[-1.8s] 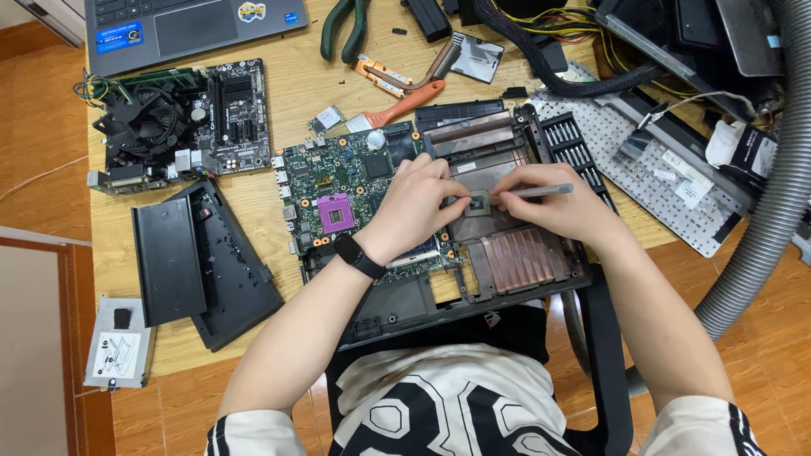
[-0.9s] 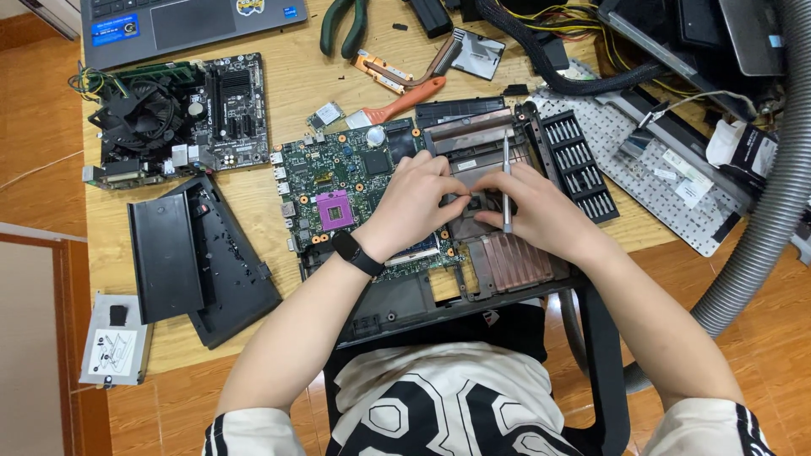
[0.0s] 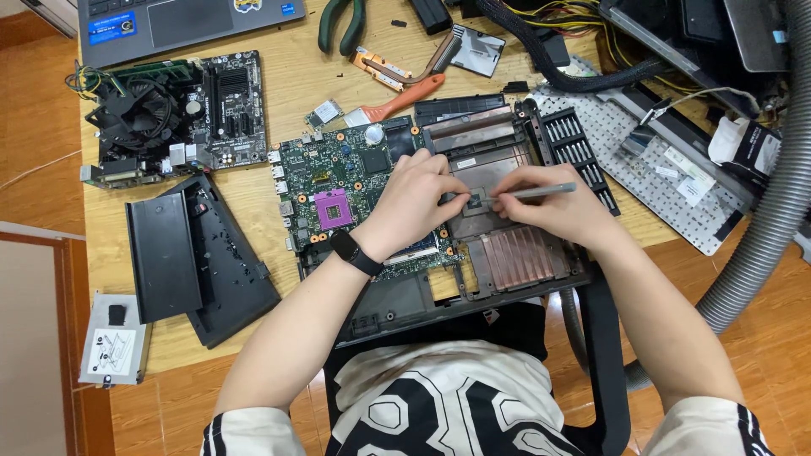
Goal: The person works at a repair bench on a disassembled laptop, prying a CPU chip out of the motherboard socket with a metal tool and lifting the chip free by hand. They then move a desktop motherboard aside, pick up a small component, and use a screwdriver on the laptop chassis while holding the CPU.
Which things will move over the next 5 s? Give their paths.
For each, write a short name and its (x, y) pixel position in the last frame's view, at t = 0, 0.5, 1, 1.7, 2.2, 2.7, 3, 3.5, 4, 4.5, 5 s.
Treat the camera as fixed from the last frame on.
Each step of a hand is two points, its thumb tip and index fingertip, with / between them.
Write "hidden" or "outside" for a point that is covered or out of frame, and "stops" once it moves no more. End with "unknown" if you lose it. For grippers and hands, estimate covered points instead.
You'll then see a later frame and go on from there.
small green laptop CPU chip: (474, 201) (474, 201) (472, 201) (473, 188) (396, 168) (400, 172) (406, 171) (508, 159) (573, 131) (557, 133) (474, 123)
silver precision screwdriver: (535, 191) (542, 190) (501, 189) (526, 176) (460, 199) stops
orange-handled paintbrush: (387, 106) (387, 106) (387, 106) (387, 106) (387, 106) (372, 105) (387, 42) (594, 155) (649, 144) (643, 145) (625, 90)
left hand: (465, 202)/(462, 198) (465, 202)/(463, 197) (410, 106)/(407, 101) (476, 211)/(475, 159) (401, 183)/(394, 141) (402, 189)/(396, 138) (408, 190)/(398, 135) (505, 177)/(515, 127) (575, 154)/(588, 104) (563, 157)/(577, 104) (483, 147)/(485, 101)
right hand: (503, 202)/(496, 196) (508, 190)/(498, 183) (478, 223)/(473, 194) (486, 204)/(490, 173) (487, 175)/(462, 144) (383, 114)/(372, 101) (405, 62)/(405, 45) (627, 164)/(610, 143) (684, 158)/(674, 137) (667, 156)/(659, 134) (624, 114)/(634, 86)

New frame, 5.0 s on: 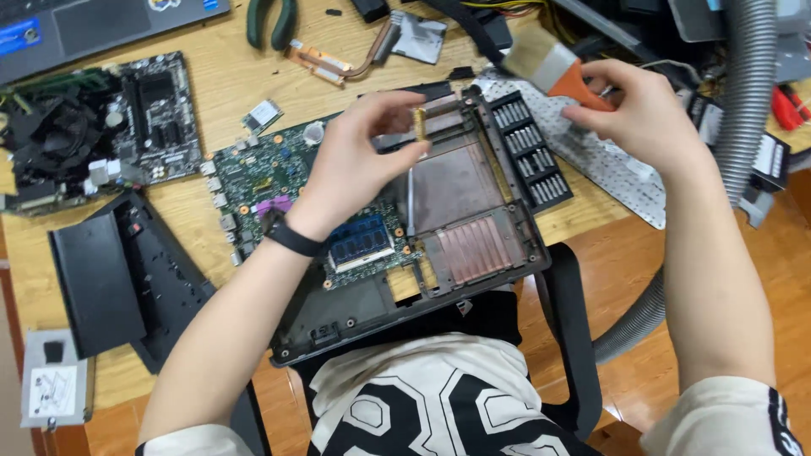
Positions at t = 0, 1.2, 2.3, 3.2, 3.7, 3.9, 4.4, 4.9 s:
small green laptop CPU chip: (419, 124) (391, 167) (435, 190) stops
silver precision screwdriver: (411, 198) (432, 192) (471, 177) stops
orange-handled paintbrush: (570, 80) (455, 77) stops
left hand: (428, 151)/(425, 103) (385, 189)/(381, 147) (402, 184)/(393, 155) (408, 177)/(374, 117) (393, 132)/(367, 104) (379, 104)/(371, 98) (364, 86)/(369, 79) (354, 82)/(342, 84)
right hand: (569, 105)/(578, 75) (455, 184)/(443, 165) (454, 213)/(441, 172) (446, 213)/(438, 168) (444, 212)/(442, 177) stops

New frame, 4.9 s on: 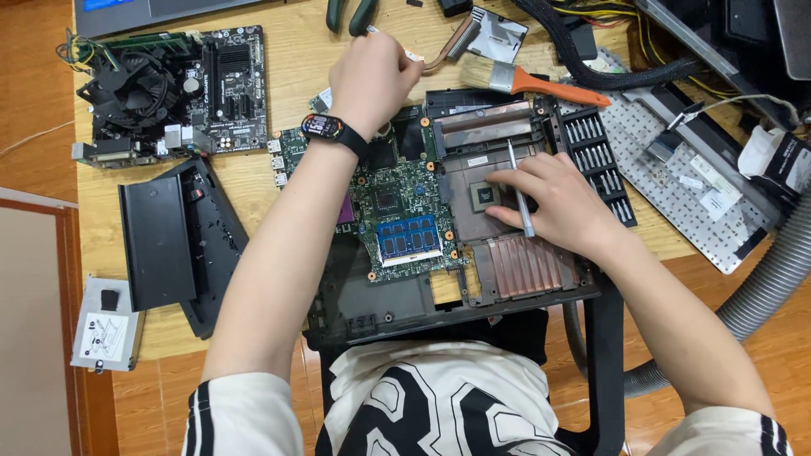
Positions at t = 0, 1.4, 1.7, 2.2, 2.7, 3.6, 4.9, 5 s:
silver precision screwdriver: (521, 190) (515, 13) (461, 45) (463, 62) stops
green laptop motherboard with purple socket: (370, 196) (370, 196) (370, 196) (370, 196) (361, 189) (620, 79) (581, 133) (581, 133)
black desktop motherboard: (180, 92) (186, 95) (180, 85) (173, 85) (178, 87) (358, 211) (347, 233) (347, 233)
black round CPU cooler fan: (133, 91) (125, 72) (119, 57) (105, 65) (98, 69) (301, 165) (305, 195) (305, 196)
left hand: (415, 70)/(402, 71) (196, 87)/(95, 43) (172, 76)/(92, 28) (156, 88)/(44, 25) (159, 87)/(66, 35) (341, 196)/(298, 60) (331, 237)/(285, 129) (331, 233)/(283, 127)
right hand: (491, 215)/(492, 178) (511, 33)/(533, 47) (477, 54)/(485, 38) (444, 123)/(473, 128) (434, 130)/(447, 144) (709, 66)/(685, 72) (356, 238)/(301, 131) (354, 235)/(297, 131)

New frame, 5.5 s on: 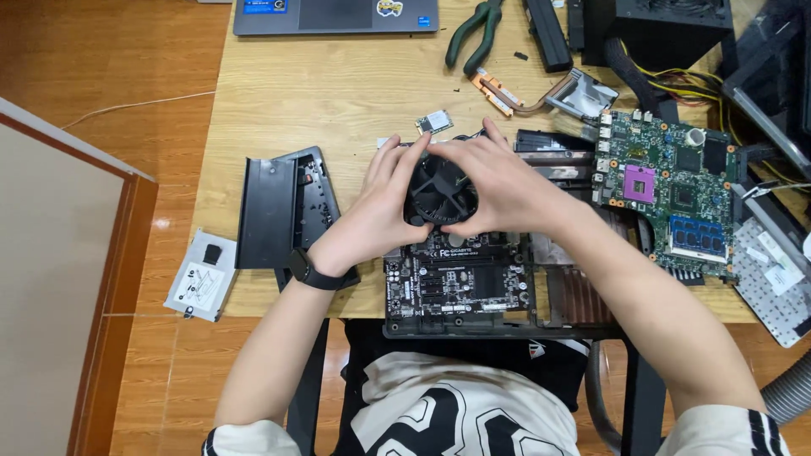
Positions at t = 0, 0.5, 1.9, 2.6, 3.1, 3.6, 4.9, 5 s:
black round CPU cooler fan: (442, 189) (453, 180) (430, 74) (443, 88) stops
left hand: (428, 230)/(427, 136) (441, 236)/(423, 128) (441, 212)/(439, 196) (444, 220)/(449, 175) (451, 226)/(446, 172) (446, 228)/(450, 165) (438, 132)/(437, 115) (436, 133)/(437, 115)
right hand: (450, 234)/(430, 144) (463, 230)/(446, 139) (405, 99)/(454, 40) (488, 237)/(483, 215) (484, 240)/(478, 211) (491, 220)/(482, 187) (452, 213)/(450, 176) (453, 211)/(451, 176)

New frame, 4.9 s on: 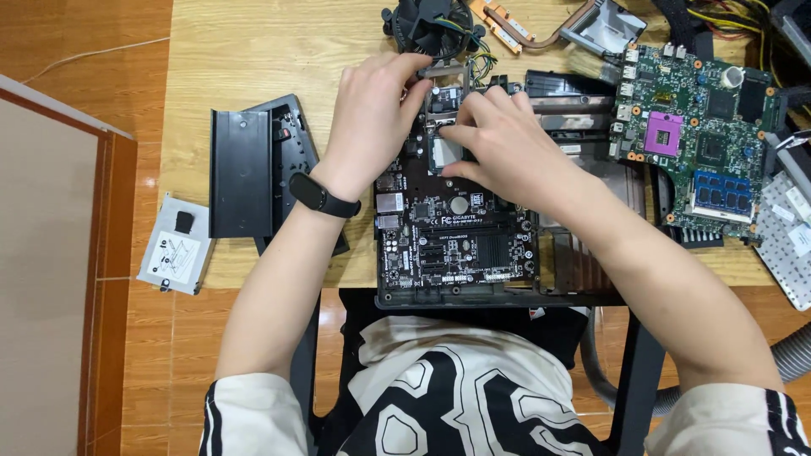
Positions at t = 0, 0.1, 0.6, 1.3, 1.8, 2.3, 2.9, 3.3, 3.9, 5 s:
black desktop motherboard: (457, 194) (457, 194) (457, 194) (457, 194) (457, 194) (453, 190) (449, 191) (446, 201) (313, 68) (261, 78)
silver-topped desktop CPU: (447, 152) (447, 152) (447, 154) (446, 155) (468, 136) (552, 109) (561, 116) (559, 119) (560, 109) (438, 31)
left hand: (428, 84)/(426, 62) (426, 86)/(426, 63) (416, 108)/(417, 79) (416, 113)/(417, 86) (410, 117)/(404, 86) (393, 109)/(384, 79) (385, 108)/(380, 68) (390, 106)/(387, 56) (217, 42)/(208, 10) (177, 22)/outside
right hand: (447, 179)/(444, 136) (448, 177)/(445, 136) (449, 180)/(451, 143) (447, 176)/(452, 144) (475, 162)/(473, 124) (557, 127)/(554, 100) (564, 129)/(568, 94) (565, 135)/(563, 108) (566, 127)/(564, 101) outside/(421, 1)

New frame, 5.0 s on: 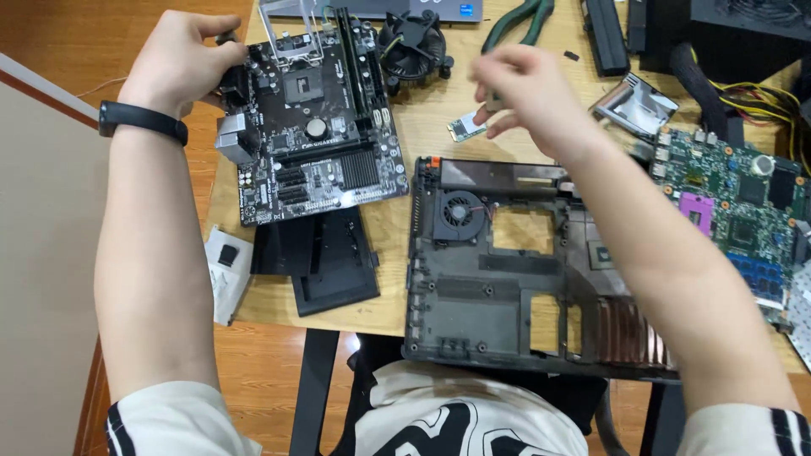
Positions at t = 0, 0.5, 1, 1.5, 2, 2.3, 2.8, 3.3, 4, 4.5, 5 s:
black desktop motherboard: (314, 117) (313, 132) (332, 161) (345, 132) (343, 114) (343, 120) (350, 111) stops
black round CPU cooler fan: (413, 48) (409, 41) (402, 38) (393, 35) (404, 46) (401, 50) (408, 54) hidden hidden hidden hidden
silver-topped desktop CPU: (492, 99) hidden hidden hidden hidden hidden (551, 149) (542, 263) (554, 270) (561, 256) (542, 272)
left hand: (242, 53)/(237, 21) (257, 59)/(255, 25) (283, 81)/(282, 48) (282, 65)/(278, 38) (279, 42)/(276, 47) (286, 60)/(275, 43) (283, 53)/(245, 25) (524, 284)/(545, 244) (537, 267)/(545, 256) (531, 252)/(536, 239) (530, 287)/(547, 247)
right hand: (489, 60)/(478, 69) (415, 66)/(429, 53) unknown

